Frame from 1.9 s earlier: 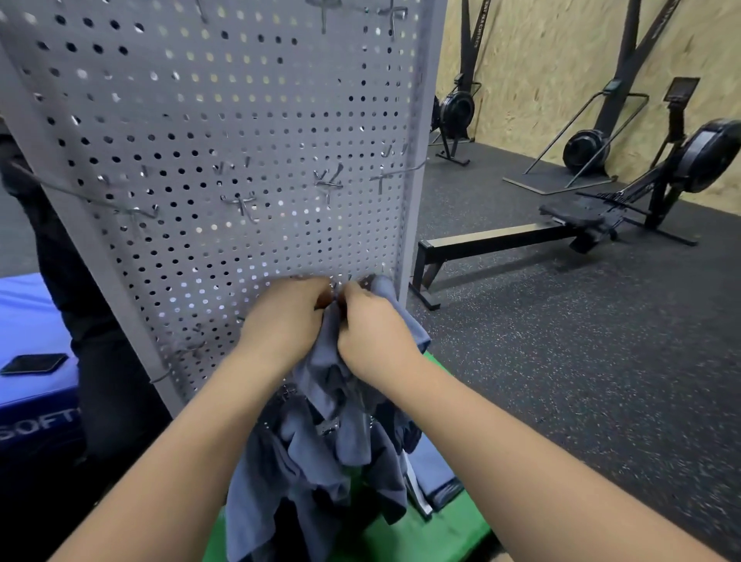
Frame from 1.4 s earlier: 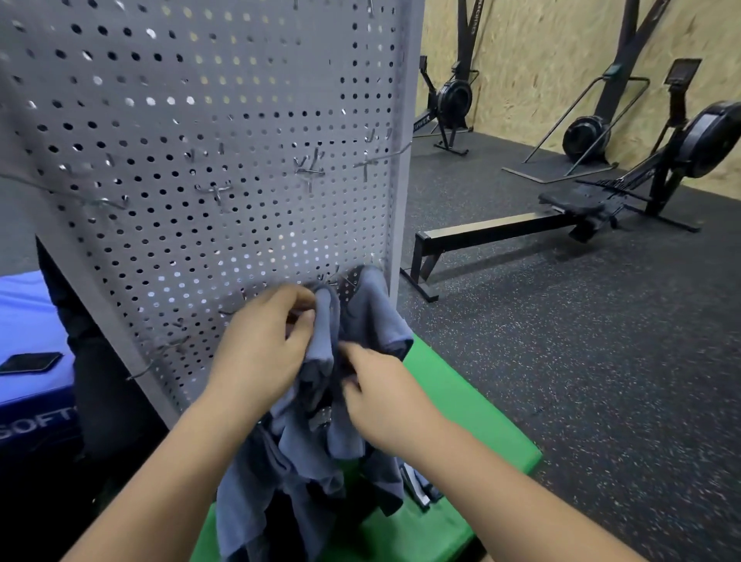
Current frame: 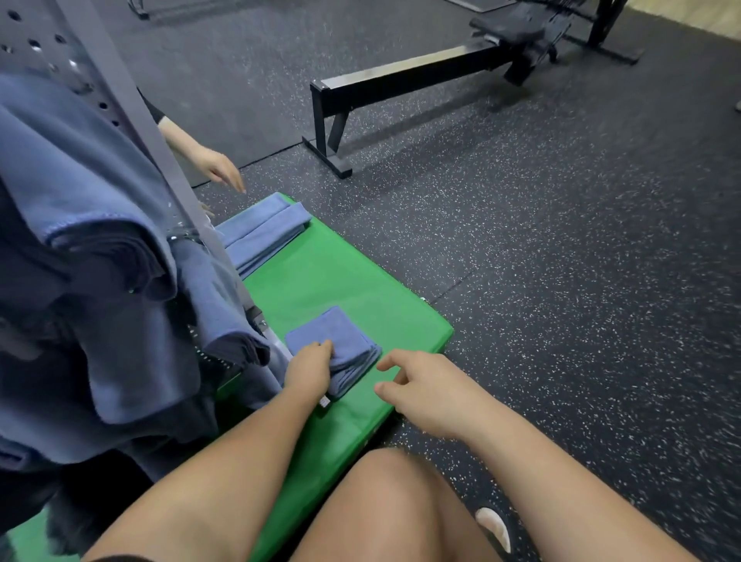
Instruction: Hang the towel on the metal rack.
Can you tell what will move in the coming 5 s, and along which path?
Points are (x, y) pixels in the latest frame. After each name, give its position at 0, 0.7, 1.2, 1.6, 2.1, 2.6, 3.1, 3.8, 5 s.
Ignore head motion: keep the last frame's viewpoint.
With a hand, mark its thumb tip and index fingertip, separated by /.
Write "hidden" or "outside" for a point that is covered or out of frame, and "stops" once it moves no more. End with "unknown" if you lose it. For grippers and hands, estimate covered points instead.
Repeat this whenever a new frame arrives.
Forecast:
blue-gray towel: (337, 342) (348, 353) (242, 438) outside outside outside outside outside outside
left hand: (317, 368)/(324, 360) (328, 382)/(327, 370) (245, 516)/(243, 498) (6, 537)/outside outside outside unknown
right hand: (379, 381)/(376, 364) (374, 321)/(371, 341) (273, 427)/(265, 431) (44, 541)/(12, 512) outside outside outside outside (342, 391)/(339, 374)

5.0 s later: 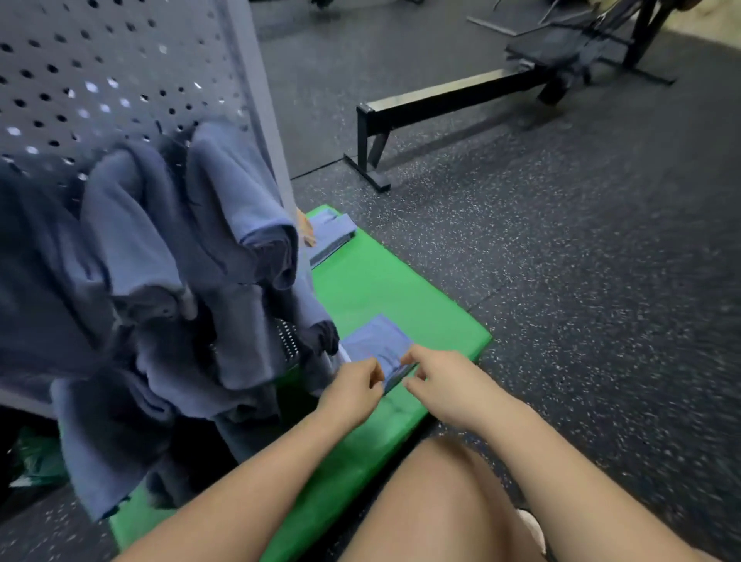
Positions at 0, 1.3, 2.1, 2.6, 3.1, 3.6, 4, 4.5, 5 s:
blue-gray towel: (377, 346) (406, 363) outside outside outside outside outside stops
blue-gray towel: hidden hidden (380, 364) (380, 364) (380, 364) (380, 364) (380, 364) (380, 364) (386, 346)
left hand: (376, 384)/(377, 385) (396, 357)/(394, 335) (111, 523)/(184, 469) outside outside outside outside (371, 364)/(375, 366) (391, 386)/(391, 372)
right hand: (410, 377)/(403, 364) (416, 388)/(411, 342) (170, 523)/(200, 485) outside outside outside (156, 410)/(156, 397) (423, 367)/(417, 361) (459, 350)/(449, 340)

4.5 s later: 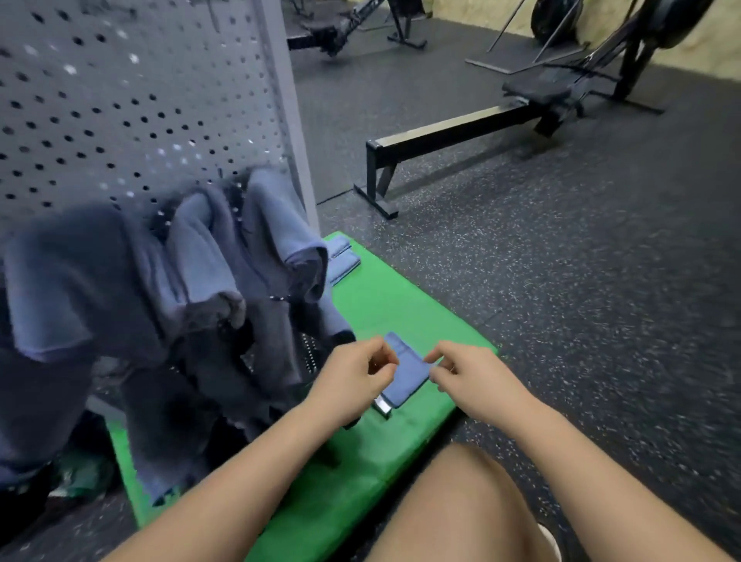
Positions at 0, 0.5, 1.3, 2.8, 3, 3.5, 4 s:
blue-gray towel: (404, 370) (398, 360) (440, 359) (345, 377) (283, 285) outside (296, 93)
left hand: (388, 369)/(391, 370) (404, 398)/(404, 386) (415, 368)/(413, 362) (306, 331)/(294, 314) (270, 207)/(250, 190) outside outside
right hand: (434, 370)/(429, 366) (466, 357)/(457, 350) (467, 359)/(471, 336) (341, 300)/(378, 300) (321, 182)/(349, 194) outside outside

